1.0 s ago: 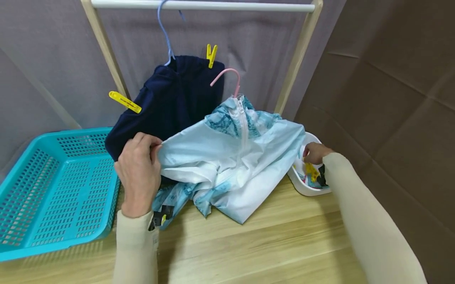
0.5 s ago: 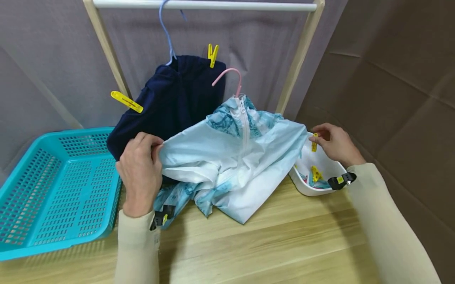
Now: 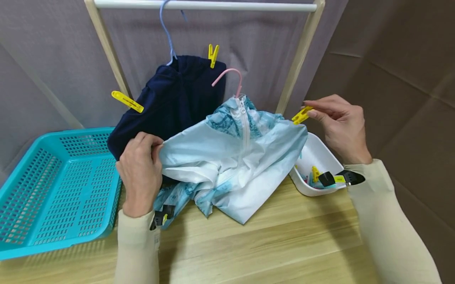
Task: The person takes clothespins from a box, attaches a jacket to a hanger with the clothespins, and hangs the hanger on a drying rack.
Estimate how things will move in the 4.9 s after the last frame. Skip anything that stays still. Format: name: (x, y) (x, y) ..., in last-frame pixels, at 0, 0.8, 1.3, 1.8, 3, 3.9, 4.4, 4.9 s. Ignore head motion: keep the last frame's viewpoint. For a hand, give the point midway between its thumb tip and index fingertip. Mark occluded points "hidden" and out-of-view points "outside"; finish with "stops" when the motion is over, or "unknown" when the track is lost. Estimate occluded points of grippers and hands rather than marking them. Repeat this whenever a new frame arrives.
light blue and white jacket: (235, 158) (235, 157) (233, 158) (233, 158) (231, 159) (226, 163) (229, 164) (233, 160)
yellow clothespin: (301, 115) (278, 114) stops
yellow clothespin: (316, 174) (316, 174) (316, 174) (311, 172) (246, 145) (176, 130) stops
right hand: (314, 108) (288, 111) (321, 150) (320, 173) (251, 148) (184, 129) (196, 122) (297, 127)

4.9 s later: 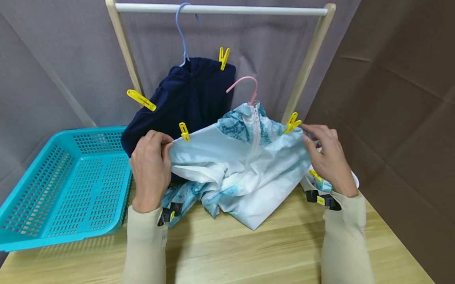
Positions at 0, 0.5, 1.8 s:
light blue and white jacket: (242, 163) (246, 165) (256, 148)
pink hanger: (255, 95) (262, 98) (285, 82)
yellow clothespin: (292, 123) (299, 132) (320, 131)
yellow clothespin: (184, 132) (188, 130) (209, 104)
left hand: (180, 140) (180, 137) (235, 172)
right hand: (308, 131) (305, 142) (323, 144)

